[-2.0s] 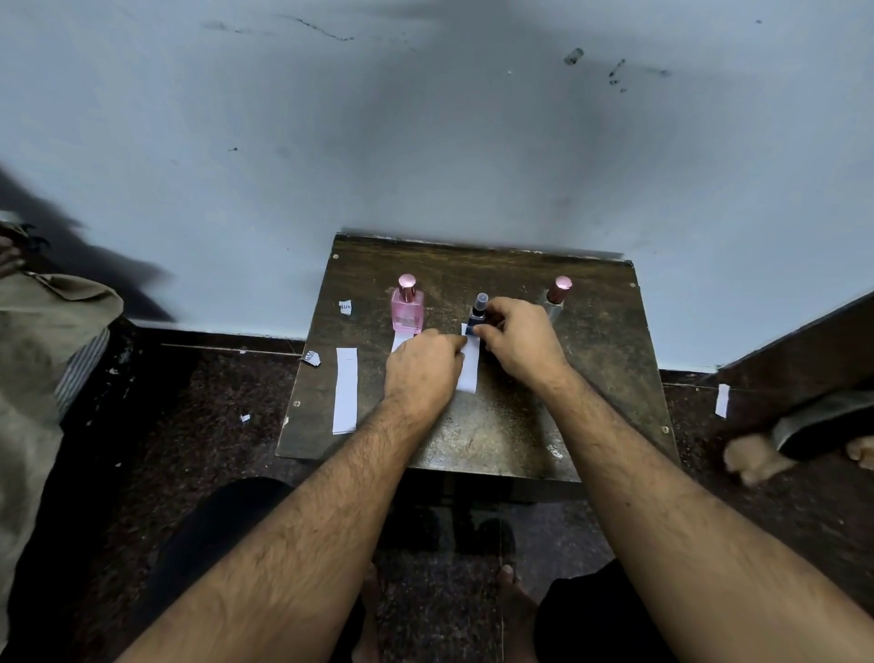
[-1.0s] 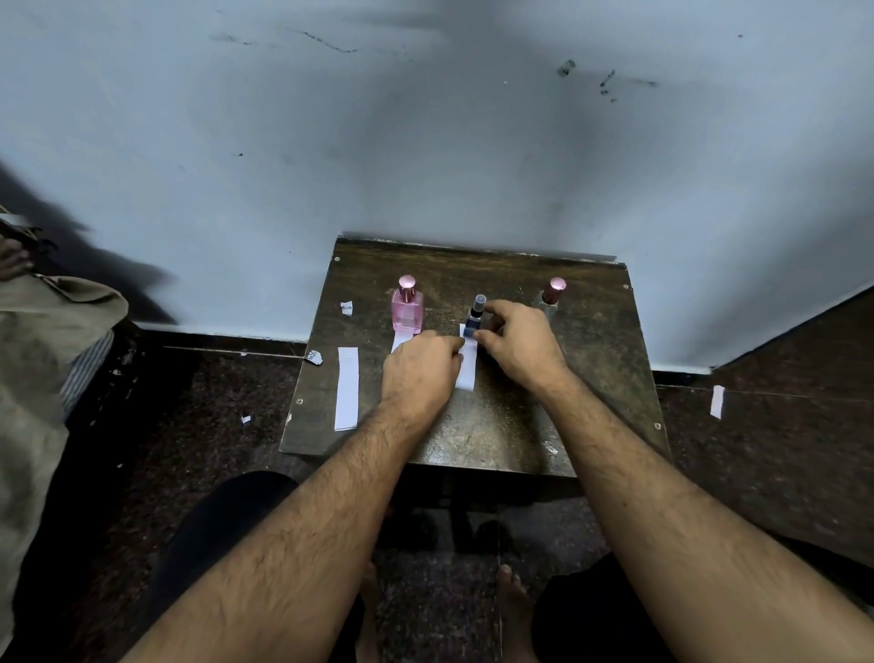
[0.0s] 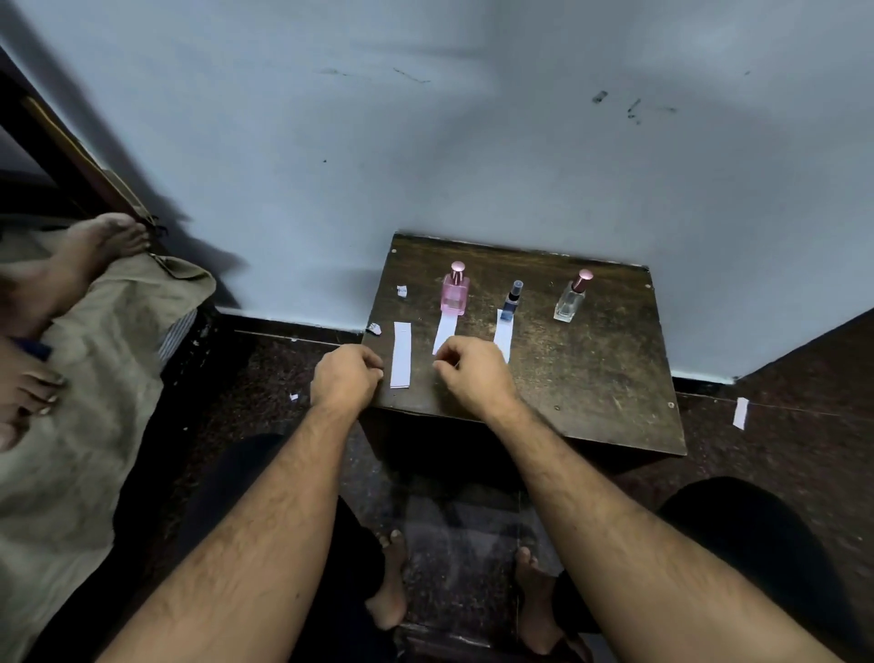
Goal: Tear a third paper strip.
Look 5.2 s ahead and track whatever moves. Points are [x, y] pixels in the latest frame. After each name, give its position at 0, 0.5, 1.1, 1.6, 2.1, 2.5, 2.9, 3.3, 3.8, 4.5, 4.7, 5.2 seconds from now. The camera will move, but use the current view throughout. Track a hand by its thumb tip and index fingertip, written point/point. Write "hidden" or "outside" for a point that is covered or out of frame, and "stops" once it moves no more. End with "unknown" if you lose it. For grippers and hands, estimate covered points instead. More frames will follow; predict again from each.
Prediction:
white paper strip: hidden hidden [402, 359] [415, 343] [422, 337] [425, 310] [430, 320] [448, 321] [496, 312] [556, 307] [567, 307] [581, 300]
left hand: [378, 371]/[383, 365] [384, 377]/[387, 364] [396, 371]/[393, 362] [405, 361]/[412, 344] [395, 363]/[399, 337] [397, 364]/[397, 336] [400, 365]/[399, 337] [420, 310]/[431, 336] [480, 300]/[477, 302] [533, 275]/[535, 277] [545, 270]/[546, 269] [550, 270]/[549, 267]
right hand: [438, 363]/[436, 363] [396, 378]/[401, 368] [410, 357]/[408, 362] [426, 356]/[416, 350] [436, 331]/[432, 338] [435, 303]/[436, 315] [442, 316]/[439, 322] [469, 329]/[460, 322] [527, 347]/[510, 329] [572, 335]/[574, 348] [580, 338]/[583, 342] [601, 332]/[611, 325]

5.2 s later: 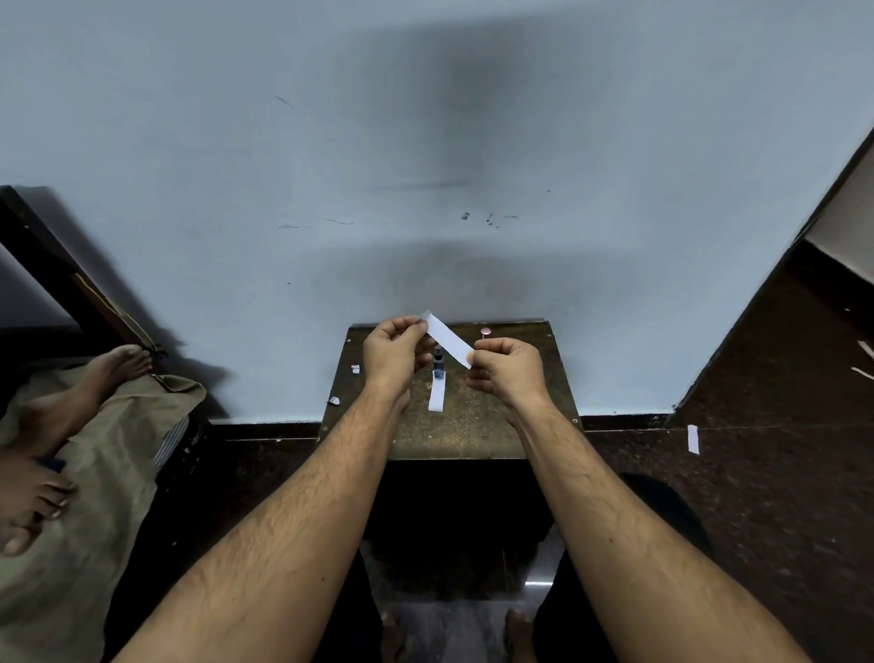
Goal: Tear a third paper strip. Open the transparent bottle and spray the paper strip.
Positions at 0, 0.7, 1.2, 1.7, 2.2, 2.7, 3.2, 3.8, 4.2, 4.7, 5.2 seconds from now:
white paper strip: [449, 340] [446, 333] [442, 348] [443, 369] [443, 383] [439, 383] [449, 376] [484, 400] [487, 388] [487, 389] [467, 371]
transparent perfume bottle: [484, 351] [484, 351] [484, 351] [484, 354] [480, 361] [477, 373] [481, 377] [517, 363] [512, 361] [512, 363] [506, 359]
pink metallic bottle cap: [485, 332] [485, 332] [485, 332] [486, 336] [482, 335] [465, 346] [458, 353] [481, 367] [483, 364] [481, 366] [479, 369]
left hand: [425, 324]/[421, 322] [428, 329]/[424, 326] [417, 344]/[418, 340] [421, 360]/[423, 354] [432, 367]/[424, 354] [439, 354]/[445, 350] [453, 338]/[452, 357] [487, 364]/[471, 369] [487, 361]/[471, 365] [484, 369]/[470, 371] [459, 349]/[451, 336]
right hand: [471, 360]/[473, 354] [473, 345]/[472, 339] [478, 360]/[478, 358] [481, 362]/[497, 341] [474, 356]/[480, 351] [469, 370]/[467, 360] [471, 382]/[472, 366] [513, 357]/[519, 352] [507, 356]/[514, 353] [507, 359]/[513, 354] [494, 353]/[509, 348]

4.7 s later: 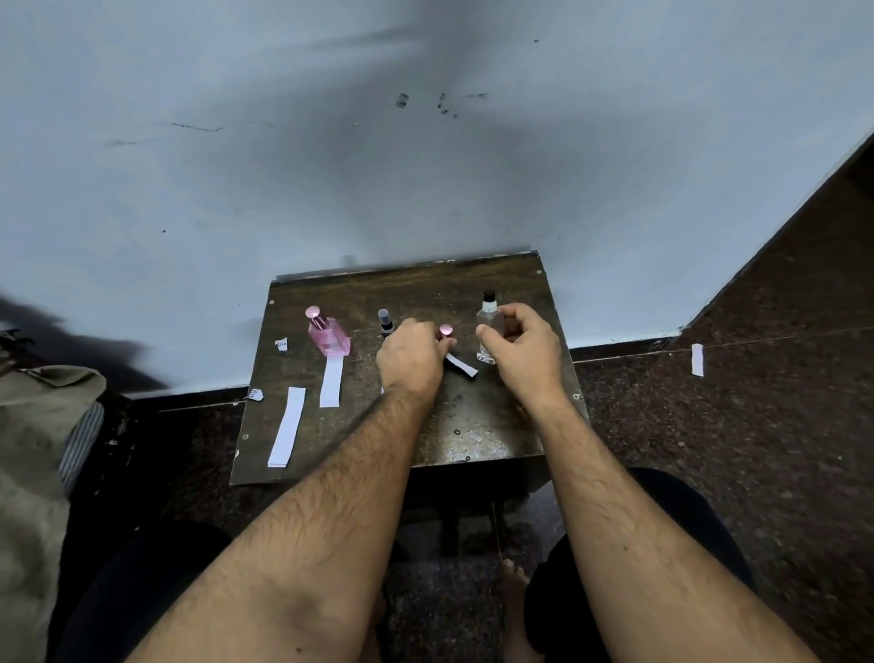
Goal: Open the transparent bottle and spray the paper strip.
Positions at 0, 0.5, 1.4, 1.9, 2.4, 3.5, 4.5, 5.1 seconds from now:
white paper strip: [457, 362] [424, 351] [323, 308] [288, 232] [305, 188] [309, 166] [327, 170] [337, 188]
transparent perfume bottle: [489, 331] [478, 337] [455, 356] [457, 239] [419, 234] [480, 221] [474, 230] [488, 234]
left hand: [451, 336]/[434, 338] [410, 322]/[398, 302] [280, 266]/[272, 272] [236, 194]/[219, 199] [226, 125]/[214, 137] [236, 91]/[217, 97] [255, 95]/[234, 96] [264, 115]/[244, 121]
right hand: [480, 327]/[490, 317] [459, 331]/[481, 318] [426, 312]/[416, 225] [436, 246]/[424, 119] [385, 230]/[379, 92] [453, 207]/[451, 95] [429, 216]/[429, 81] [450, 220]/[451, 82]

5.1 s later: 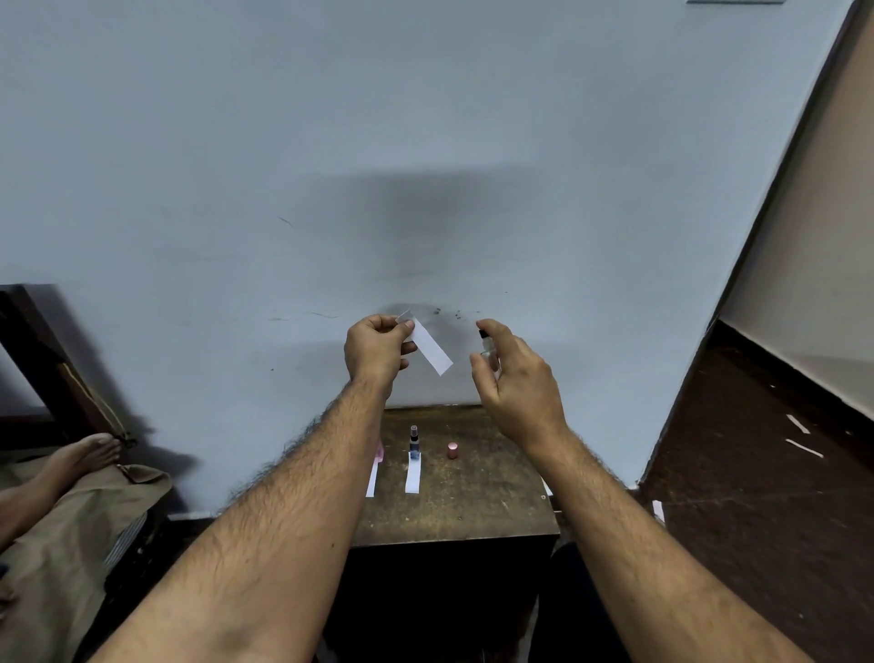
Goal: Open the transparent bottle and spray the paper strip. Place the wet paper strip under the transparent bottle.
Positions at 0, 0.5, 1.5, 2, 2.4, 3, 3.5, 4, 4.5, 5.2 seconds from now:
white paper strip: [429, 346] [412, 360] [390, 437] [409, 452] [417, 463] [412, 455] [417, 447] [419, 434] [422, 410] [406, 385]
transparent perfume bottle: [489, 355] [504, 359] [463, 433] [469, 426] [465, 433] [464, 440] stops
left hand: [407, 320]/[402, 322] [394, 351]/[385, 352] [373, 425]/[368, 427] [396, 438]/[394, 439] [404, 448]/[402, 448] [403, 446]/[400, 449] [408, 428]/[406, 428] [417, 409]/[416, 407] [386, 373]/[387, 378] [359, 424]/[350, 413]
right hand: [478, 353]/[479, 320] [494, 357]/[500, 325] [461, 430]/[465, 416] [465, 426]/[471, 412] [462, 436]/[464, 423] [464, 445]/[471, 420] [449, 411]/[447, 408] [423, 412]/[429, 413] [437, 394]/[440, 393] [435, 369]/[436, 368]

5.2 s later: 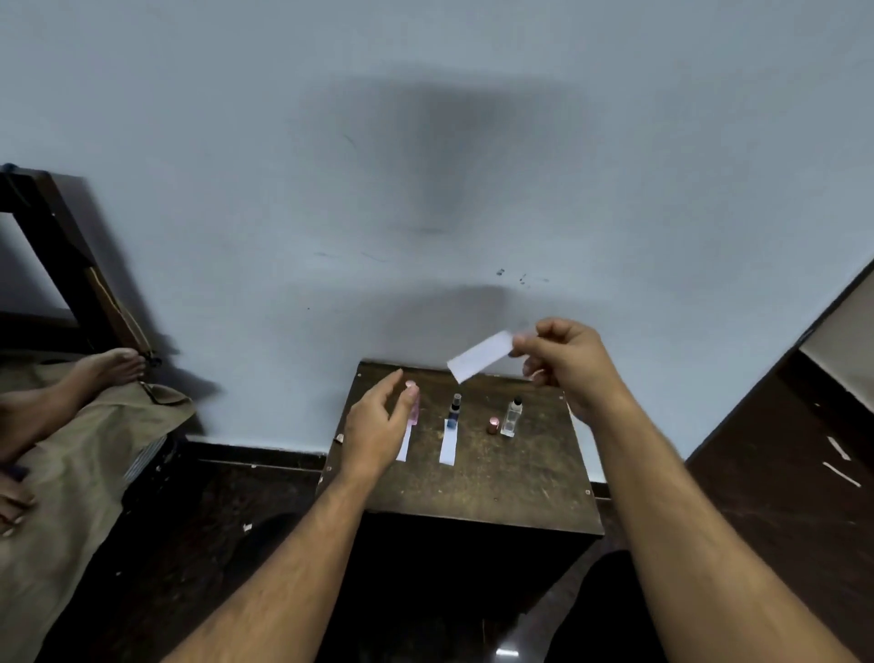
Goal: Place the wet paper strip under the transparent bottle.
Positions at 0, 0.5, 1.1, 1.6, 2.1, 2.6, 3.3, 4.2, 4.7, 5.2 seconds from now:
white paper strip: [481, 355] [486, 354] [523, 313] [520, 345] [520, 326] [496, 388] [532, 328] [515, 376] [522, 379] [518, 395]
left hand: [412, 388]/[400, 372] [407, 419]/[391, 401] [405, 426]/[390, 408] [406, 429]/[391, 410] [411, 436]/[398, 415] [410, 435]/[395, 412] [406, 403]/[395, 388] [428, 373]/[440, 388] [486, 343]/[490, 354] [506, 355]/[507, 361]
right hand: [517, 342]/[523, 341] [511, 345]/[518, 345] [531, 318]/[541, 320] [528, 346]/[535, 350] [538, 325]/[543, 324] [513, 361]/[520, 363] [541, 334]/[541, 335] [530, 356]/[537, 356] [529, 358]/[533, 359] [522, 368]/[521, 369]

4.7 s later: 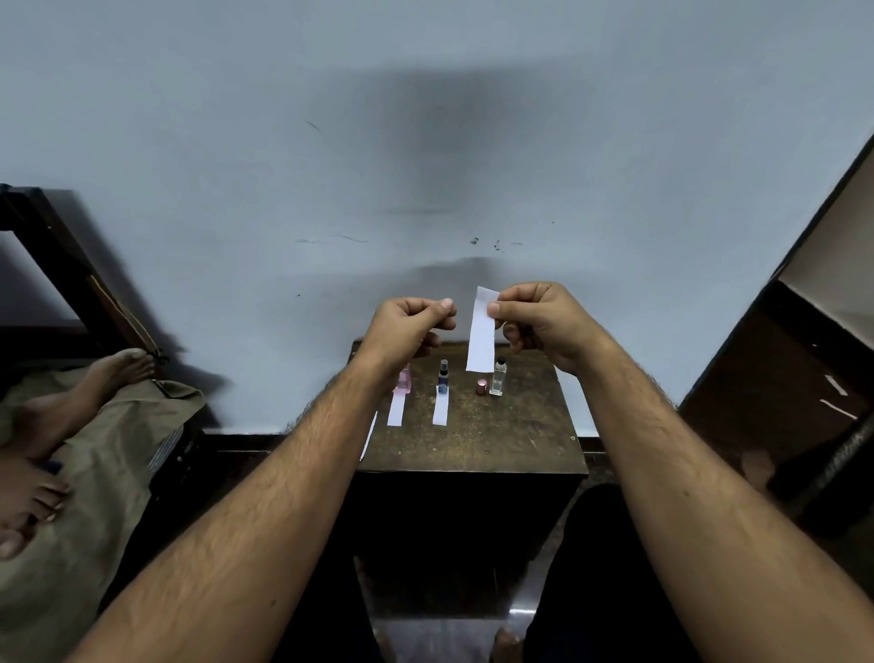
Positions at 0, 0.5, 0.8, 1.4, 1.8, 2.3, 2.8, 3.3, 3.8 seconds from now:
white paper strip: [482, 329] [481, 344] [481, 348] [480, 355] [471, 365] [462, 399] [461, 414] [463, 415] [471, 413]
pink metallic bottle cap: [482, 387] [482, 387] [482, 387] [482, 387] [482, 387] [482, 387] [481, 382] [479, 371] [501, 352]
left hand: [448, 300]/[454, 311] [467, 309]/[469, 315] [466, 314]/[469, 322] [468, 324]/[465, 330] [458, 337]/[459, 342] [451, 378]/[452, 381] [452, 393]/[455, 398] [452, 395]/[455, 400] [460, 393]/[463, 399]
right hand: [487, 310]/[490, 310] [482, 319]/[482, 321] [480, 322]/[478, 315] [483, 330]/[485, 303] [492, 326]/[496, 315] [502, 372]/[504, 371] [481, 381]/[480, 370] [478, 366]/[480, 362] [500, 347]/[501, 341]

